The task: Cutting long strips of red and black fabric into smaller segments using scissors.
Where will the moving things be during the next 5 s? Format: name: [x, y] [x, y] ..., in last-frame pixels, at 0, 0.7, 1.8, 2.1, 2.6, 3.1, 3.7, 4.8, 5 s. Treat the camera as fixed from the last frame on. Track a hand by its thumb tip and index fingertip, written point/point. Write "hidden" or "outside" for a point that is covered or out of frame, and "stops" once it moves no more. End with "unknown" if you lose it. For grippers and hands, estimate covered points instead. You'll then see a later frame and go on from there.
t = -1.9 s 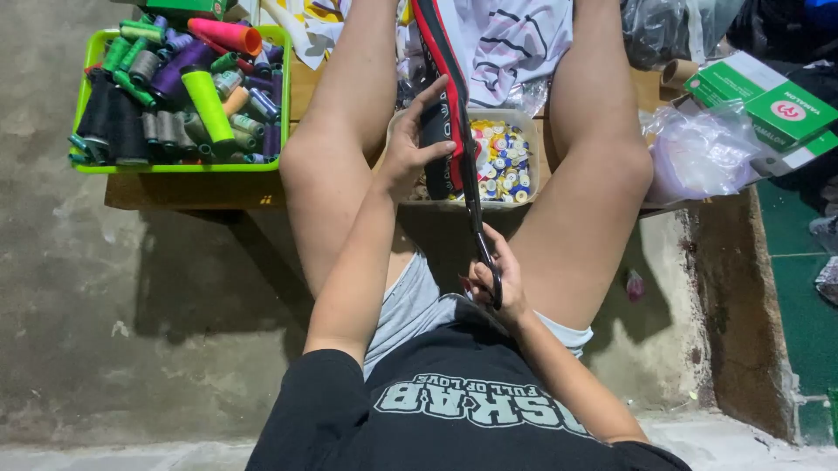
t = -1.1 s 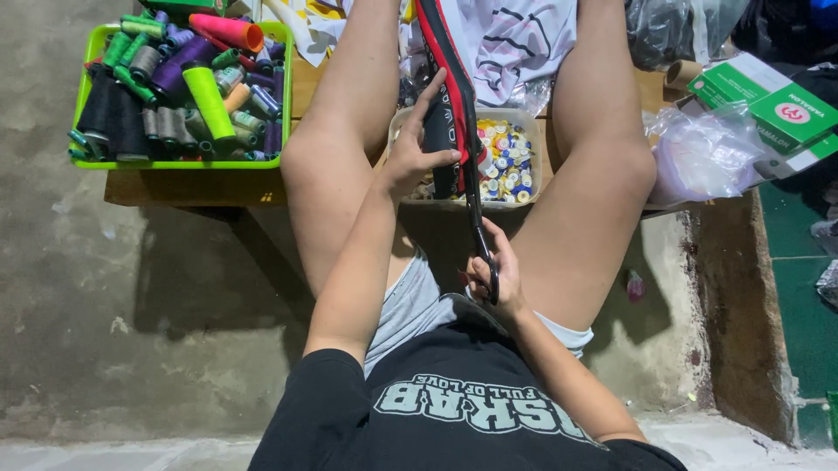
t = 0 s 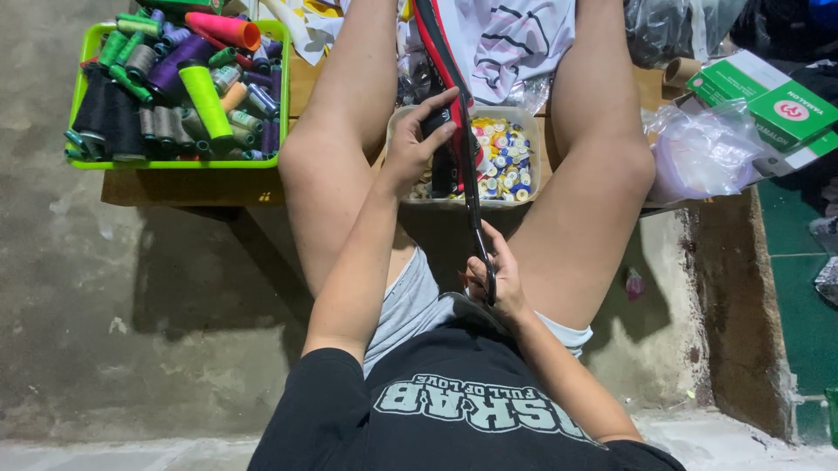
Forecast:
left hand: [455, 124]/[457, 92] [464, 154]/[451, 78] [456, 130]/[452, 86] [457, 145]/[448, 80] [463, 155]/[451, 79] [463, 157]/[452, 81] [460, 136]/[457, 91] [470, 165]/[461, 91] [472, 166]/[458, 88]

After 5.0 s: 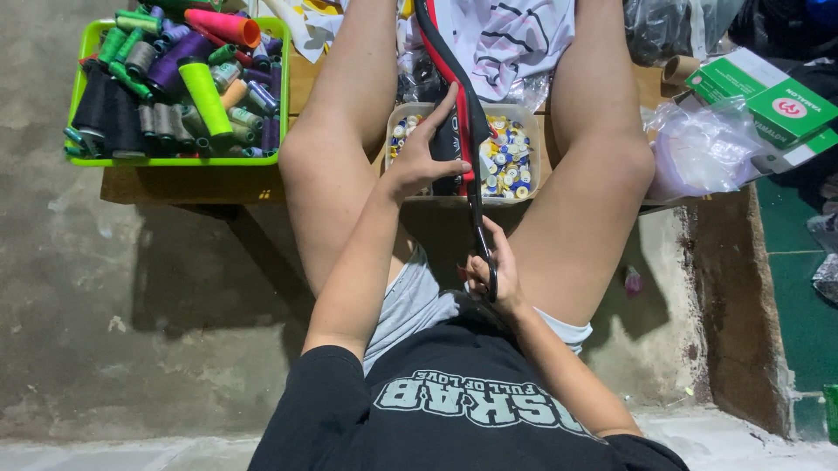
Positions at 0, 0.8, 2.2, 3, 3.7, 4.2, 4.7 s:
left hand: [472, 163]/[459, 85] [477, 168]/[466, 88] [463, 142]/[453, 85] [464, 147]/[456, 85] [468, 152]/[459, 86] [456, 126]/[457, 87] [464, 145]/[455, 85]

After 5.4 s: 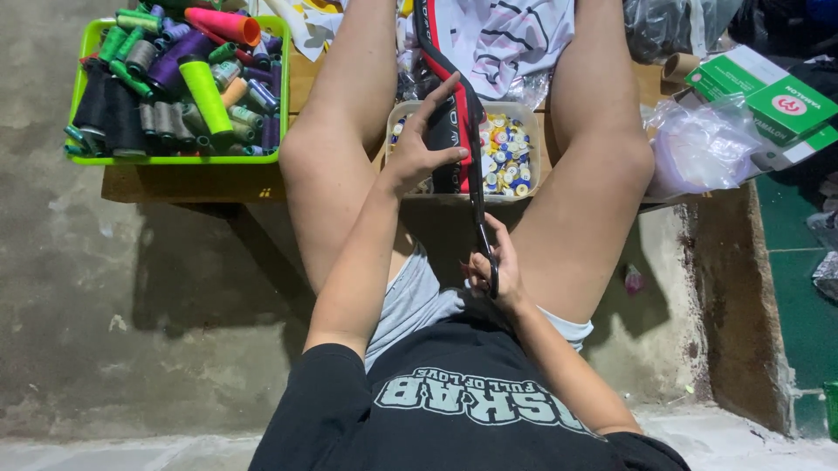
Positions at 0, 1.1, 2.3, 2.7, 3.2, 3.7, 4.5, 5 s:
left hand: [467, 148]/[458, 81] [469, 154]/[461, 85] [467, 146]/[455, 79] [469, 150]/[458, 81] [470, 152]/[457, 79] [471, 152]/[457, 79] [459, 131]/[456, 88] [467, 149]/[454, 78]

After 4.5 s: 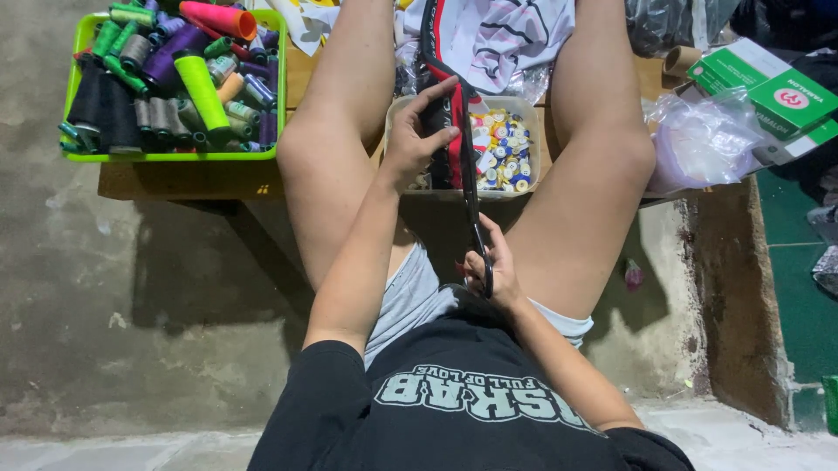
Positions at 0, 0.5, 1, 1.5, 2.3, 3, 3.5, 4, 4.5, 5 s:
left hand: [459, 127]/[455, 83] [467, 145]/[453, 73] [470, 149]/[461, 80] [467, 144]/[464, 81] [467, 145]/[461, 82] [470, 149]/[464, 82] [463, 127]/[461, 83] [470, 145]/[459, 77] [463, 140]/[456, 81] [468, 151]/[455, 76]

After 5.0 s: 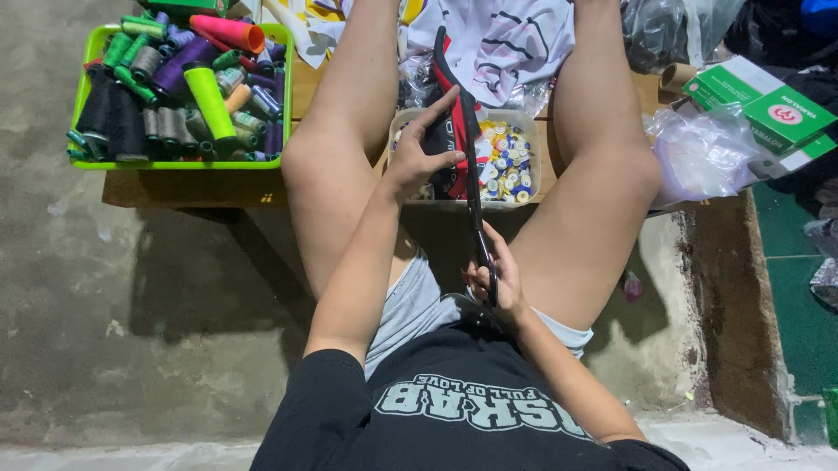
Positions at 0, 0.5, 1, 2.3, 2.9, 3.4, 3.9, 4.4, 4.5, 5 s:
left hand: [470, 162]/[458, 90] [475, 170]/[458, 87] [475, 169]/[456, 87] [464, 147]/[457, 93] [467, 155]/[460, 93] [467, 160]/[460, 95] [467, 162]/[458, 95] [460, 138]/[459, 99] [464, 143]/[460, 96] [466, 146]/[437, 74]

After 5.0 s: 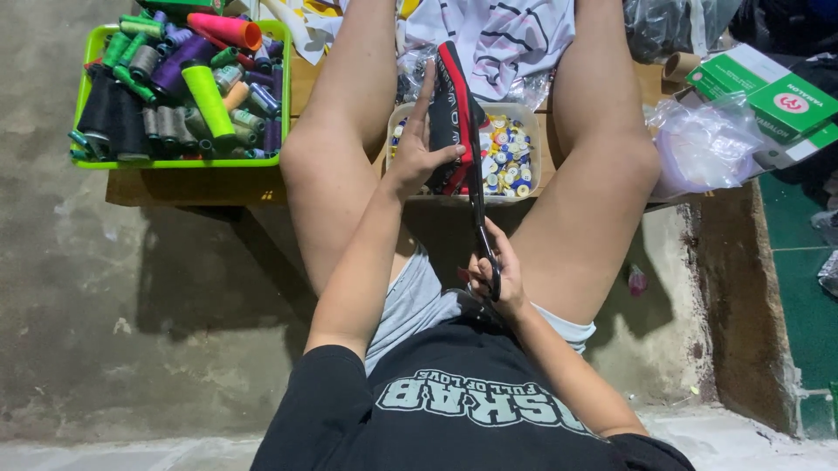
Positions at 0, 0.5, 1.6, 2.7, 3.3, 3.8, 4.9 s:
large black scissors: [478, 205] [480, 205] [475, 204] [479, 203] [476, 201] [566, 137] hidden
red and black fabric strip: [450, 122] [456, 126] [450, 122] [454, 127] [449, 123] [440, 114] [470, 75]
left hand: [463, 140]/[434, 67] [470, 150]/[459, 88] [457, 128]/[451, 92] [468, 148]/[456, 85] [458, 132]/[451, 79] [442, 111]/[434, 31] [454, 34]/[490, 13]
right hand: [482, 263]/[480, 220] [482, 260]/[481, 217] [479, 260]/[479, 217] [483, 259]/[482, 215] [478, 257]/[480, 213] [517, 211]/[564, 156] unknown

